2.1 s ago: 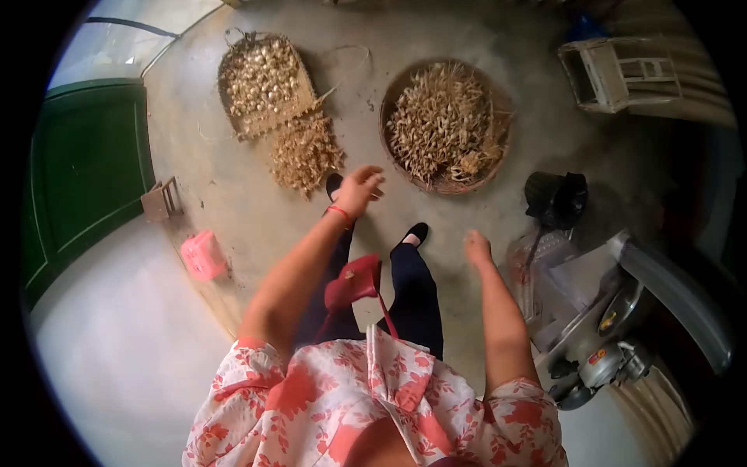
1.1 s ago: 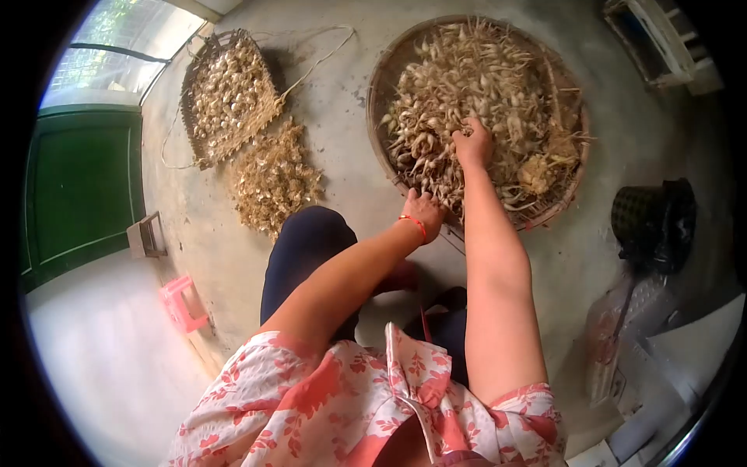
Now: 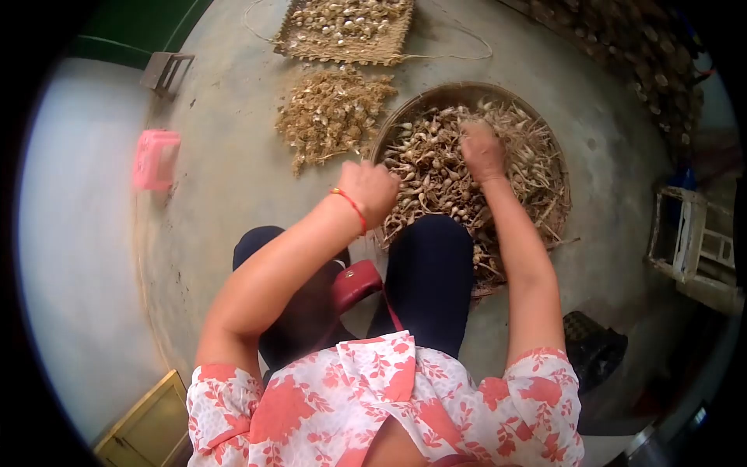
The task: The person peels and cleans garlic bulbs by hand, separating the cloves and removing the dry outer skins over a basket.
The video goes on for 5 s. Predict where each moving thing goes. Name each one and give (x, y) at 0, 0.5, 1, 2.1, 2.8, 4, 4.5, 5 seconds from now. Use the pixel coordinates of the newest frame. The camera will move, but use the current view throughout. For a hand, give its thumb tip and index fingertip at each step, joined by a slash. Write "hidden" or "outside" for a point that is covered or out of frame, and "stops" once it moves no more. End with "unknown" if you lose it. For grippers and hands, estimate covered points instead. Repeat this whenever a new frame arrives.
handful of garlic bulbs: hidden hidden hidden (405, 141) (407, 157) (337, 144) (343, 132) (365, 145)
left hand: (387, 200)/(380, 189) (376, 176)/(374, 170) (382, 164)/(382, 158) (405, 116)/(404, 120) (428, 141)/(417, 137) (340, 124)/(348, 114) (339, 104)/(349, 109) (381, 125)/(377, 126)
right hand: (466, 141)/(467, 129) (463, 154)/(467, 147) (451, 144)/(449, 136) (467, 121)/(469, 117) (419, 133)/(415, 130) (408, 164)/(408, 163) (443, 166)/(445, 167) (426, 133)/(422, 128)

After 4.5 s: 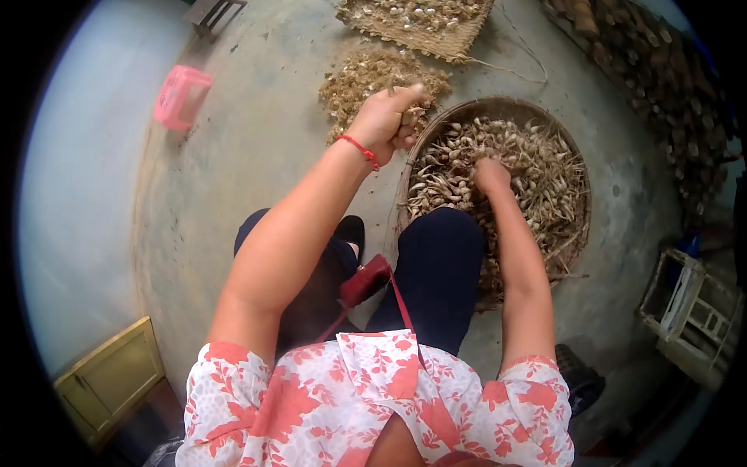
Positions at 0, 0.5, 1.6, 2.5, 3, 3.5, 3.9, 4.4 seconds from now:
handful of garlic bulbs: (412, 118) (427, 137) (406, 138) (484, 165) (457, 123) (385, 144) (387, 160) (445, 175)
left hand: (419, 89)/(424, 96) (449, 122)/(443, 122) (424, 124)/(425, 122) (511, 136)/(501, 153) (462, 99)/(476, 111) (399, 101)/(396, 115) (403, 123)/(403, 130) (473, 139)/(466, 146)
right hand: (481, 176)/(482, 178) (478, 141)/(475, 135) (452, 152)/(463, 150) (514, 138)/(495, 161) (515, 135)/(507, 128) (458, 155)/(464, 154) (427, 165)/(434, 161) (467, 153)/(474, 151)

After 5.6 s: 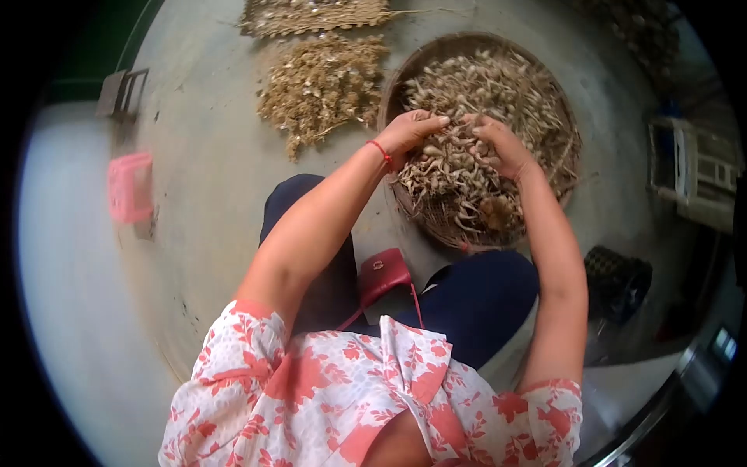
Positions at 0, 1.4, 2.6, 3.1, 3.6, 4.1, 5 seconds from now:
handful of garlic bulbs: (430, 142) (434, 153) (407, 165) (446, 191) (457, 174) (437, 164) (443, 173)
left hand: (444, 121)/(439, 127) (442, 113)/(452, 125) (413, 147)/(413, 151) (440, 197)/(439, 178) (453, 170)/(462, 158) (441, 145)/(449, 145) (451, 162)/(463, 146)
right hand: (472, 129)/(462, 123) (444, 125)/(444, 115) (451, 111)/(442, 91) (460, 217)/(463, 208) (470, 170)/(466, 162) (478, 152)/(472, 151) (451, 165)/(447, 161)

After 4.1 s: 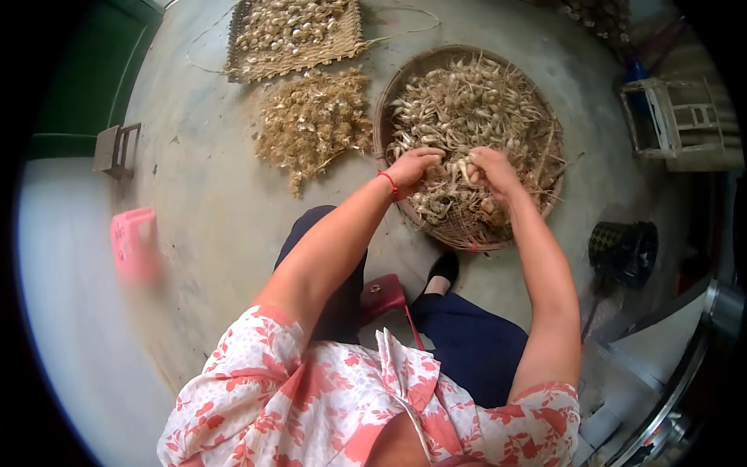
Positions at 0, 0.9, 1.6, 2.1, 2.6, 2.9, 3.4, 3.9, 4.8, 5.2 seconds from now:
handful of garlic bulbs: (437, 173) (444, 180) (442, 173) (443, 171) (444, 175) (451, 178) (430, 165) (435, 188) (433, 197) (451, 172)
left hand: (437, 154)/(444, 153) (448, 168)/(456, 153) (439, 166)/(444, 161) (440, 176)/(446, 165) (429, 183)/(433, 175) (441, 180)/(442, 178) (414, 140)/(422, 157) (433, 181)/(430, 179) (431, 186)/(425, 184) (452, 167)/(449, 159)
right hand: (471, 154)/(465, 154) (449, 170)/(445, 168) (454, 164)/(455, 160) (441, 162)/(441, 165) (452, 169)/(449, 171) (457, 175)/(454, 179) (443, 159)/(444, 164) (458, 188)/(453, 186) (427, 205)/(441, 184) (465, 176)/(460, 163)

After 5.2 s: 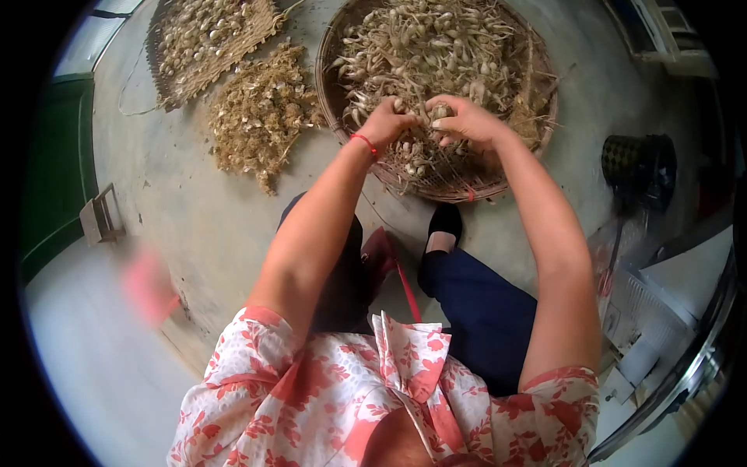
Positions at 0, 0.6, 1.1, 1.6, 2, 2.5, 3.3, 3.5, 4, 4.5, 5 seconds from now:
handful of garlic bulbs: (418, 124) (412, 133) (407, 140) (421, 127) (416, 145) (409, 134) (405, 145) (413, 157) (392, 126) (344, 118) (345, 117)
left hand: (417, 117)/(412, 108) (411, 169)/(412, 147) (397, 137)/(390, 131) (416, 124)/(423, 121) (411, 154)/(409, 141) (397, 151)/(395, 146) (400, 160)/(400, 132) (405, 169)/(401, 140) (378, 116)/(383, 118) (327, 105)/(327, 99) (326, 103)/(325, 96)
right hand: (434, 124)/(425, 110) (465, 120)/(471, 115) (422, 134)/(412, 130) (429, 113)/(428, 115) (436, 145)/(431, 138) (414, 125)/(416, 126) (417, 137)/(413, 130) (394, 116)/(394, 101) (395, 116)/(399, 122) (382, 136)/(382, 128) (391, 128)/(387, 124)

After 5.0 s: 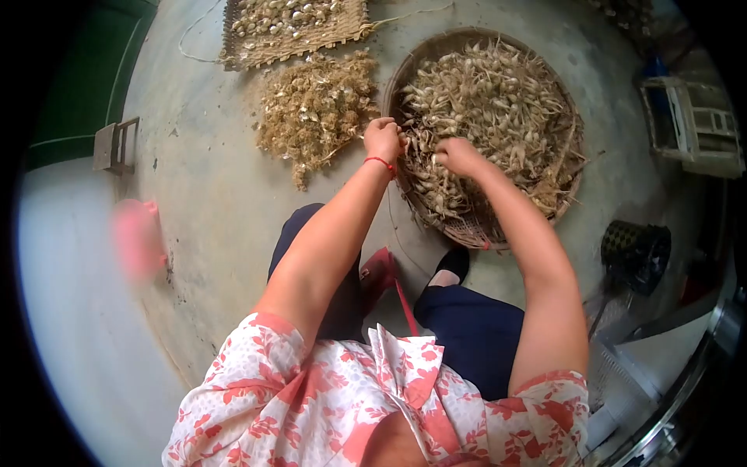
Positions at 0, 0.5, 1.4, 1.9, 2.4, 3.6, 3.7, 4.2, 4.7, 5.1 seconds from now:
handful of garlic bulbs: (403, 142) (433, 137) (417, 141) (433, 165) (447, 175) (461, 155) (465, 151) (444, 168) (422, 162) (451, 162)
left hand: (392, 124)/(391, 117) (429, 127)/(430, 131) (424, 126)/(424, 135) (429, 174)/(426, 166) (445, 183)/(436, 183) (463, 141)/(460, 144) (464, 142)/(461, 145) (434, 171)/(437, 169) (425, 150)/(424, 153) (451, 162)/(449, 165)
right hand: (438, 166)/(435, 160) (440, 126)/(436, 125) (452, 169)/(452, 163) (433, 168)/(437, 163) (447, 157)/(452, 158) (470, 150)/(468, 142) (463, 148)/(462, 137) (459, 161)/(459, 153) (451, 139)/(458, 136) (450, 151)/(448, 158)

